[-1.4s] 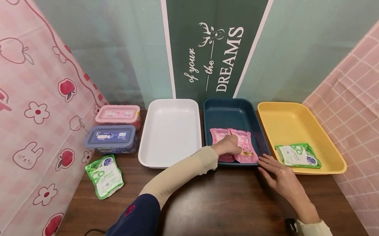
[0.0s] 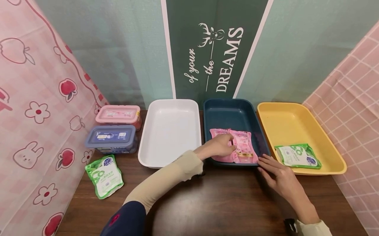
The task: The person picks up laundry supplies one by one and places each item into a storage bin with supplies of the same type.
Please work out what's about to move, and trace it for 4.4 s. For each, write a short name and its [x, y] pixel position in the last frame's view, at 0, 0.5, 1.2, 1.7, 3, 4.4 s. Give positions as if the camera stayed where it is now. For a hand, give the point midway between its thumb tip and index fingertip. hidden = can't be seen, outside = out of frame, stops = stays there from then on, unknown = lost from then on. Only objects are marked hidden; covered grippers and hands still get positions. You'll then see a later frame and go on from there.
left hand: [240, 144] [214, 133] [178, 131] [145, 135] [100, 172] [97, 170]
right hand: [264, 168] [264, 168] [264, 168] [265, 166] [307, 164] [339, 171]

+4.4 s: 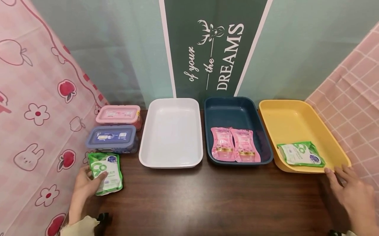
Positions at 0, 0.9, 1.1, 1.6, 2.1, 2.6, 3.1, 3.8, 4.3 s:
green and white detergent pouch: [107, 173] [111, 170] [112, 170] [118, 167] [145, 151] [168, 138] [202, 137] [233, 134] [251, 139]
left hand: [98, 171] [102, 164] [104, 164] [111, 161] [139, 144] [166, 133] [199, 136] [229, 134] [245, 137]

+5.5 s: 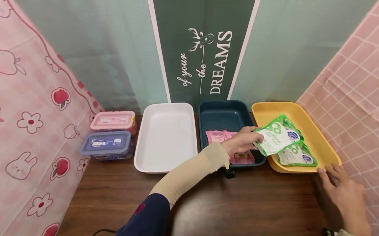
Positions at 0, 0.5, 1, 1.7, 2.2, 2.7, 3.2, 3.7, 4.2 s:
green and white detergent pouch: [277, 135] [274, 142] [276, 142] [285, 142] [288, 143] [291, 144] [291, 145] [290, 145] [288, 143]
left hand: [271, 137] [272, 141] [277, 139] [288, 138] unknown

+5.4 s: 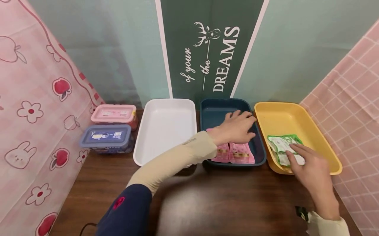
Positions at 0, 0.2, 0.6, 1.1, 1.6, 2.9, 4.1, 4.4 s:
left hand: [262, 128] [241, 123] [195, 116] [144, 120] [108, 125] [84, 133] [77, 130] [76, 128]
right hand: [295, 150] [269, 143] [226, 134] [181, 129] [152, 131] [126, 141] [122, 135] [123, 131]

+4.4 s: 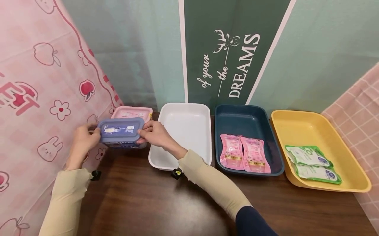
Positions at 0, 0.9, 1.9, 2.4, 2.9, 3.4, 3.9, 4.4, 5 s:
blue lidded laundry pod box: [123, 133] [139, 126] [168, 114] [175, 112] [177, 113] [180, 114] [181, 116] [181, 118] [182, 122]
left hand: [99, 127] [115, 118] [146, 105] [154, 105] [157, 104] [159, 106] [161, 107] [162, 110] [164, 115]
right hand: [141, 132] [163, 122] [192, 109] [198, 108] [200, 109] [202, 111] [203, 113] [203, 115] [204, 121]

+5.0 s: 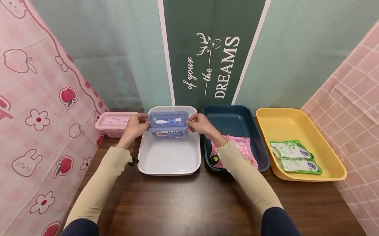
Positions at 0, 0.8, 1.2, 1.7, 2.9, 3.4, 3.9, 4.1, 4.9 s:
pink lidded laundry pod box: [117, 123] [117, 123] [117, 123] [117, 123] [117, 123] [120, 123] [119, 124] [119, 125] [119, 131]
left hand: [151, 119] [152, 120] [152, 121] [152, 121] [120, 116] [105, 118] [101, 120] [101, 122] [100, 126]
right hand: [191, 122] [192, 124] [192, 126] [191, 125] [162, 114] [145, 116] [140, 123] [138, 125] [137, 132]

